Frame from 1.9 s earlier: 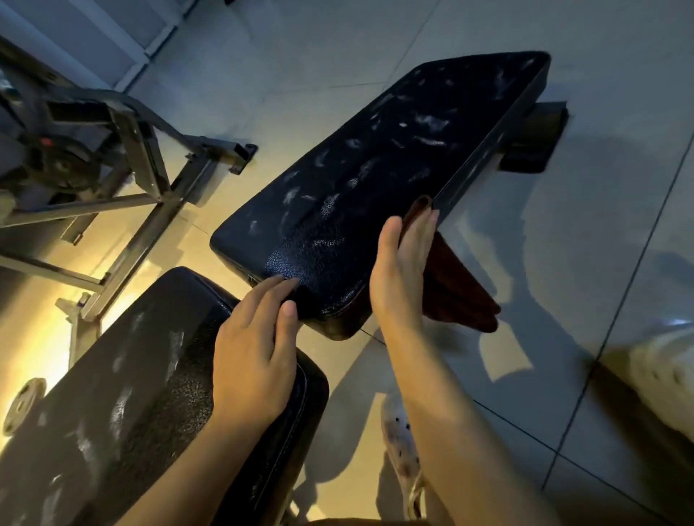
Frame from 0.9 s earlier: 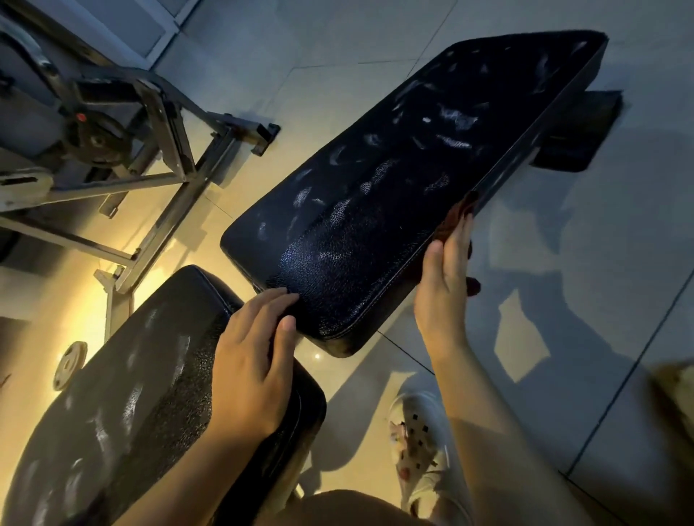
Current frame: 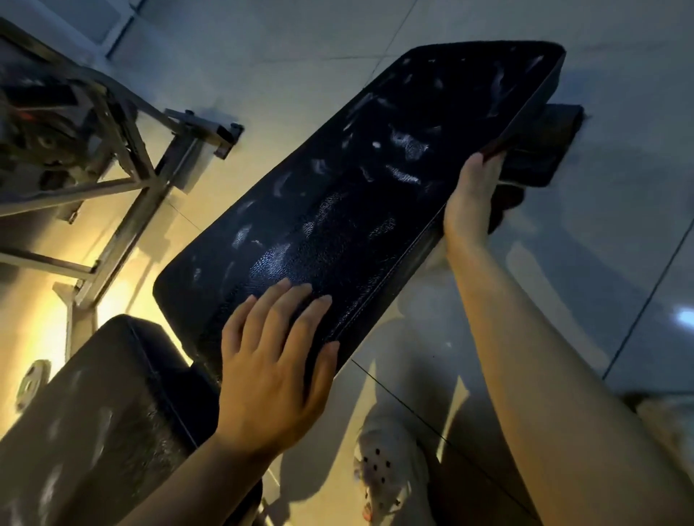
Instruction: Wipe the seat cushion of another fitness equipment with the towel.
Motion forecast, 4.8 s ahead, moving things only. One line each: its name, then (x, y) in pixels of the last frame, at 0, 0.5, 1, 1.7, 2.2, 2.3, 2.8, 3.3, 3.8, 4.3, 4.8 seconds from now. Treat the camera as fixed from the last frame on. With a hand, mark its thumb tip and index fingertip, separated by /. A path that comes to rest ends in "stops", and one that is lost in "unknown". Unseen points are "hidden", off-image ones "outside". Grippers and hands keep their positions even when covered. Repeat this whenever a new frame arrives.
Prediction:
dark reddish-brown towel: (499, 195) (450, 215) (475, 253) (513, 218) (520, 178) (529, 177) (489, 178) (487, 171) (498, 207) (458, 282) (501, 185)
left hand: (329, 336)/(322, 292) (335, 337)/(323, 292) (333, 334)/(320, 294) (329, 331)/(312, 294) (331, 332)/(312, 294) (335, 330)/(316, 293) (334, 330)/(314, 293) (335, 330)/(310, 296) stops
right hand: (478, 155)/(497, 152) (430, 210)/(455, 204) (422, 223)/(453, 215) (444, 197)/(472, 191) (477, 132)/(502, 147) (455, 170)/(486, 173) (467, 149)/(496, 154) (456, 159)/(490, 155) (467, 150)/(494, 152) (418, 243)/(427, 226) (484, 159)/(479, 165)

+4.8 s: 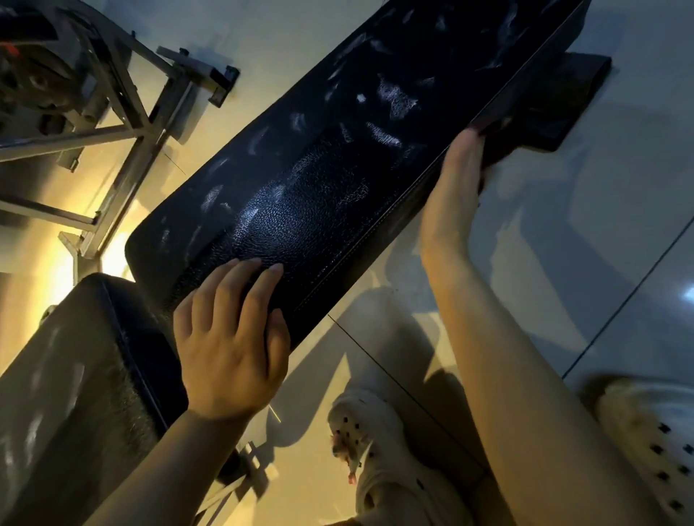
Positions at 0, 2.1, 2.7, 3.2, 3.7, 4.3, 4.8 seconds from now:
dark reddish-brown towel: (488, 152) (461, 208) (499, 163) (527, 130) (400, 279) (281, 364) (236, 386)
left hand: (277, 302)/(268, 263) (279, 303)/(273, 261) (279, 301)/(273, 261) (279, 302)/(270, 259) (276, 298)/(269, 254) (122, 377)/(141, 342) (129, 354)/(143, 324)
right hand: (466, 121)/(469, 127) (401, 189)/(431, 175) unknown

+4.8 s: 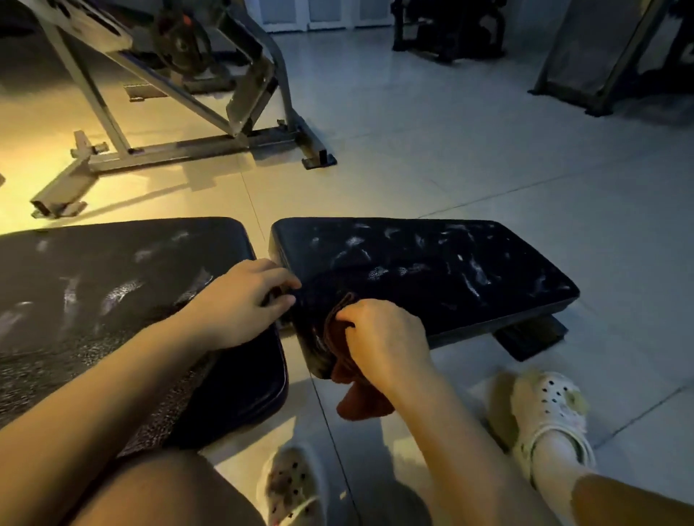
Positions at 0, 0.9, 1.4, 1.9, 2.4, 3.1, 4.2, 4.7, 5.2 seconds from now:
dark reddish-brown towel: (352, 363) (324, 337) (379, 328) (388, 322) (368, 335) (404, 321) (429, 317) (399, 325) (405, 305)
left hand: (291, 296)/(300, 284) (306, 295)/(303, 268) (302, 298)/(294, 274) (297, 295)/(293, 276) (304, 285)/(301, 266) (303, 285)/(296, 268) (300, 284)/(295, 272) (299, 289)/(293, 274) (311, 297)/(300, 273)
right hand: (350, 313)/(332, 307) (320, 331)/(314, 290) (372, 286)/(373, 259) (380, 282)/(385, 255) (381, 327)/(361, 291) (384, 272)/(393, 248) (412, 275)/(425, 254) (394, 292)/(395, 264) (377, 299)/(373, 270)

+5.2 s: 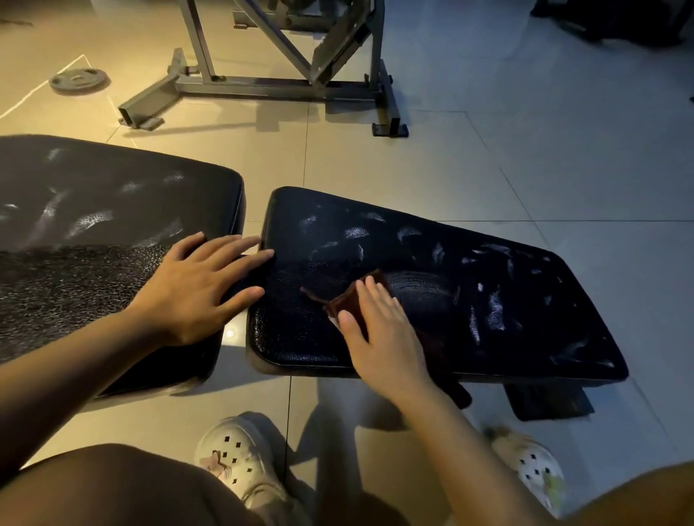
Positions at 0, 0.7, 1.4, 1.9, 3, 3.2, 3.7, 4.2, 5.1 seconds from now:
dark reddish-brown towel: (374, 325) (339, 329) (399, 326) (465, 339) (440, 351) (487, 344) (420, 345) (464, 342) (445, 341)
left hand: (259, 284)/(271, 252) (266, 305)/(277, 258) (332, 300)/(319, 273) (331, 298)/(319, 268) (329, 300)/(318, 268) (331, 299)/(318, 268) (332, 301)/(318, 268) (332, 302)/(319, 271) (333, 307)/(320, 277)
right hand: (342, 308)/(357, 272) (332, 315)/(355, 272) (389, 312)/(416, 279) (451, 298)/(484, 283) (444, 313)/(480, 298) (485, 296)/(522, 294) (415, 330)/(430, 290) (449, 299)/(470, 276) (445, 317)/(465, 285)

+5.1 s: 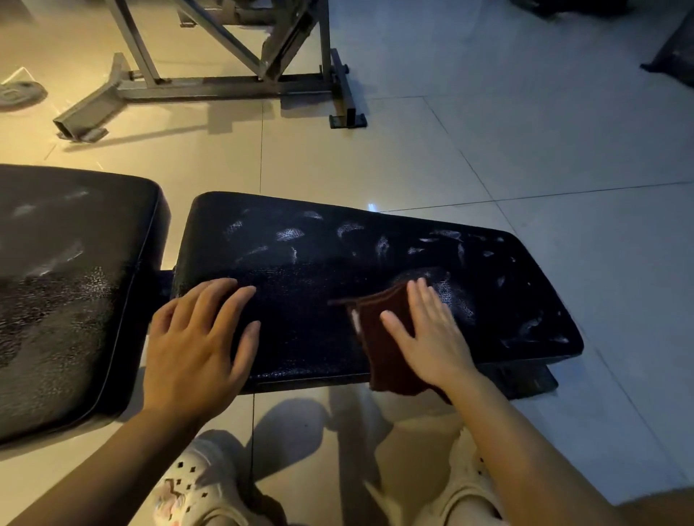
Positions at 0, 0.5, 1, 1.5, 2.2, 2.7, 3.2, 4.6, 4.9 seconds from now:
dark reddish-brown towel: (390, 338) (372, 331) (448, 330) (377, 356) (391, 348) (363, 331) (422, 325) (320, 334) (312, 344)
right hand: (386, 314)/(410, 278) (360, 303)/(379, 265) (443, 294)/(471, 277) (386, 327)/(412, 293) (396, 326)/(431, 299) (360, 306)/(383, 273) (415, 300)/(457, 272) (278, 337)/(288, 291) (260, 350)/(275, 295)

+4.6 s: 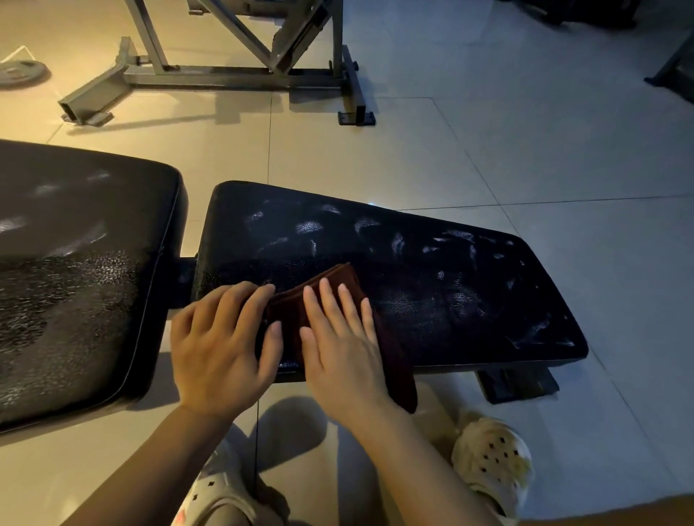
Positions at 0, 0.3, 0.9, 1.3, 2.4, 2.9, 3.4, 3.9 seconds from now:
dark reddish-brown towel: (342, 325) (334, 335) (393, 334) (446, 331) (439, 338) (435, 313) (430, 318) (452, 332)
right hand: (303, 326)/(309, 282) (283, 339)/(297, 285) (372, 317)/(391, 284) (433, 289)/(460, 273) (428, 302)/(447, 285) (415, 288)/(423, 272) (422, 282)/(426, 266) (454, 298)/(464, 282)

